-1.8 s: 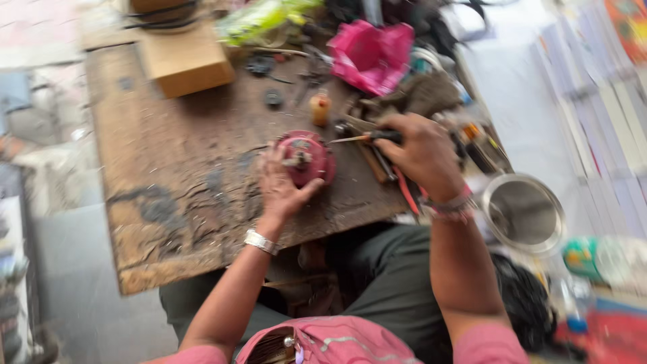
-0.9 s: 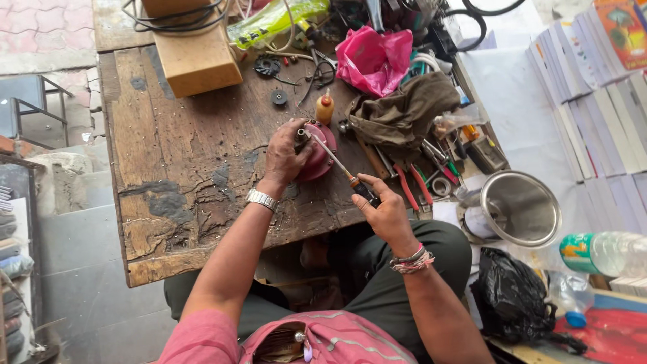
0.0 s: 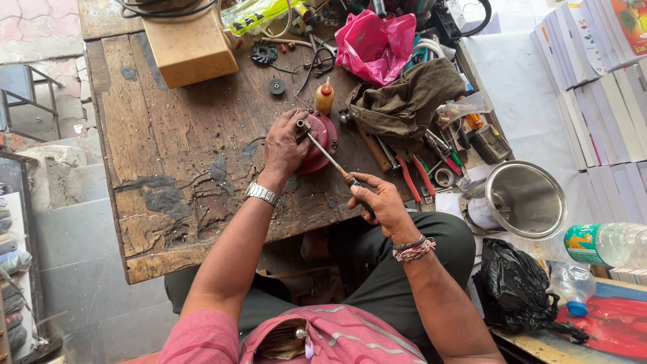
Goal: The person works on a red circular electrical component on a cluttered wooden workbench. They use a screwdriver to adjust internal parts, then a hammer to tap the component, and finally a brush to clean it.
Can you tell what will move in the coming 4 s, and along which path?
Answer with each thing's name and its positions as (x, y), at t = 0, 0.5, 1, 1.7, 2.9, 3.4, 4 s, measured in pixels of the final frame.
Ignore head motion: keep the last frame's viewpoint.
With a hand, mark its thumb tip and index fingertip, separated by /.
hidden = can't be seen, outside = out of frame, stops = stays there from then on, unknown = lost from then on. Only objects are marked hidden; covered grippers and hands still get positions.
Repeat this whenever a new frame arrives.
large black-handled screwdriver: (348, 178) (350, 179) (356, 175) (355, 171) (361, 163) (361, 164) (359, 171)
left hand: (316, 133)/(305, 110) (321, 133)/(312, 114) (318, 132)/(313, 114) (332, 154)/(334, 159) (325, 130)/(333, 132) (325, 132)/(332, 131) (319, 129)/(325, 132)
right hand: (355, 188)/(350, 176) (363, 181)/(352, 178) (356, 179)/(369, 163) (359, 171)/(362, 162) (383, 173)/(382, 163) (392, 165)/(382, 166) (375, 178)/(374, 171)

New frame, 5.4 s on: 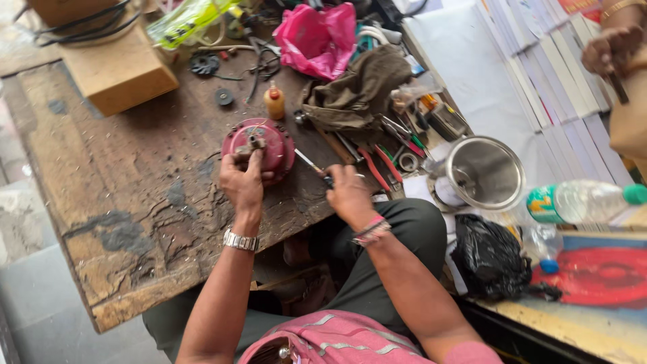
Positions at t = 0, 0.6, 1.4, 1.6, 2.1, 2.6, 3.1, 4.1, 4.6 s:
small green-handled screwdriver: (412, 136) hidden hidden hidden hidden (312, 147) (295, 150) stops
left hand: (257, 150)/(253, 154) (250, 148)/(245, 147) (254, 153)/(246, 146) (253, 148)/(245, 143) (253, 151)/(248, 149) stops
right hand: (328, 189)/(330, 171) (416, 114)/(421, 111) (417, 118)/(422, 113) (413, 120)/(420, 110) (412, 117)/(428, 98) (319, 149)/(316, 145) (300, 151)/(298, 152) (297, 141)/(288, 143) (294, 149)/(287, 144)

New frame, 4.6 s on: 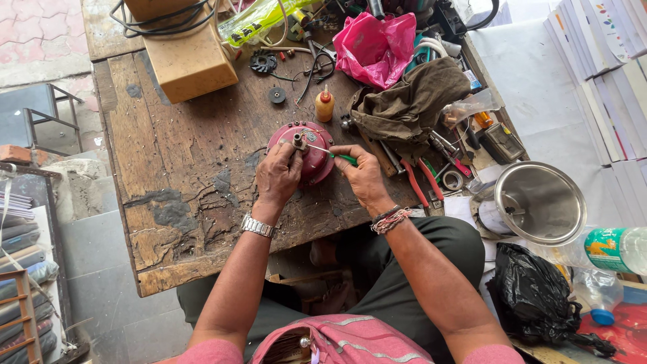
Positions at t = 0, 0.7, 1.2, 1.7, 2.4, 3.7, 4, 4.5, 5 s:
large black-handled screwdriver: (353, 174) (353, 174) (353, 174) (353, 174) (353, 174) (353, 174) (353, 174) (353, 174) (367, 152)
small green-handled screwdriver: (334, 155) (335, 155) (333, 155) (327, 134) (343, 141) (376, 166) (380, 164) (361, 163) (354, 161)
small metal shaft clamp: (298, 145) (300, 146) (300, 146) (300, 149) (301, 158) (206, 163) stops
left hand: (301, 152)/(296, 149) (302, 151)/(298, 149) (301, 152)/(297, 150) (302, 155)/(298, 147) (301, 167)/(298, 163) (314, 141)/(298, 148) (279, 154)/(273, 172) (289, 173)/(270, 135) (314, 178)/(286, 127)
right hand: (337, 155)/(331, 149) (344, 147)/(344, 137) (334, 162)/(336, 148) (306, 136)/(311, 144) (335, 144)/(341, 143) (369, 168)/(377, 167) (377, 169)/(384, 162) (369, 180)/(374, 165) (381, 164)/(387, 148)

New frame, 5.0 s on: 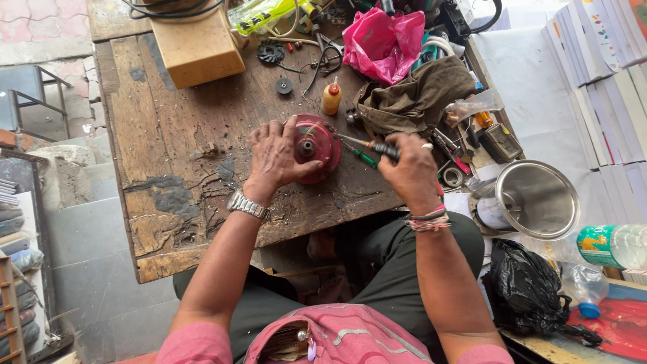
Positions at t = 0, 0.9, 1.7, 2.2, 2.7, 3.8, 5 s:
large black-handled screwdriver: (373, 146) (372, 137) (353, 129) (353, 124) (366, 124) (351, 124) (352, 125)
left hand: (317, 170)/(291, 119) (323, 170)/(297, 112) (326, 169)/(299, 111) (326, 169)/(301, 109) (324, 168)/(298, 111) (324, 163)/(293, 110) (327, 161)/(297, 104)
right hand: (385, 159)/(391, 143) (377, 142)/(398, 113) (363, 107)/(364, 98) (361, 104)/(362, 109) (377, 97)/(378, 95) (350, 97)/(351, 109) (346, 117)/(349, 90)

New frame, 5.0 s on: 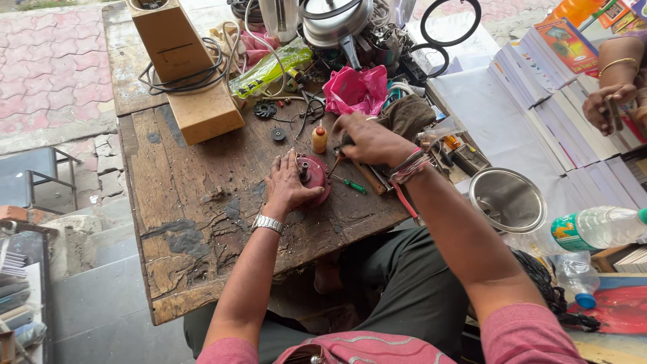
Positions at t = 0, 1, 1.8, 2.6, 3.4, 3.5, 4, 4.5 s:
large black-handled screwdriver: (341, 155) (334, 161) (359, 142) (348, 151) (340, 152) (342, 152) (333, 145) (337, 148)
left hand: (324, 192)/(292, 146) (321, 195)/(291, 151) (314, 207)/(277, 164) (320, 200)/(295, 160) (322, 194)/(296, 153) (322, 198)/(297, 157) (319, 192)/(295, 151) (320, 191)/(297, 150)
right hand: (334, 149)/(334, 128) (333, 152)/(333, 142) (355, 146)/(367, 113) (346, 154)/(352, 126) (348, 121)/(340, 118) (352, 128)/(348, 124) (329, 130)/(326, 135) (338, 135)/(349, 127)

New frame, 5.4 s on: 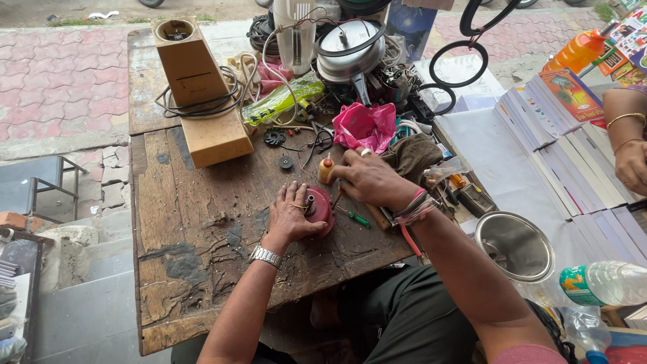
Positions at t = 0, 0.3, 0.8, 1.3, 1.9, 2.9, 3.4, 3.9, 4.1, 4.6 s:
large black-handled screwdriver: (341, 189) (344, 190) (347, 192) (350, 195) (372, 207) (353, 237) hidden hidden hidden hidden
left hand: (324, 229)/(305, 183) (323, 229)/(305, 184) (323, 230)/(305, 184) (322, 231)/(305, 185) (319, 237)/(305, 188) (303, 245)/(280, 205) (275, 228)/(274, 229) (277, 223)/(272, 228) stops
right hand: (338, 187)/(334, 175) (341, 175)/(348, 171) (342, 192)/(341, 170) (350, 185)/(360, 179) (386, 210)/(377, 195) (343, 218)/(348, 216) (330, 208)/(335, 206) stops

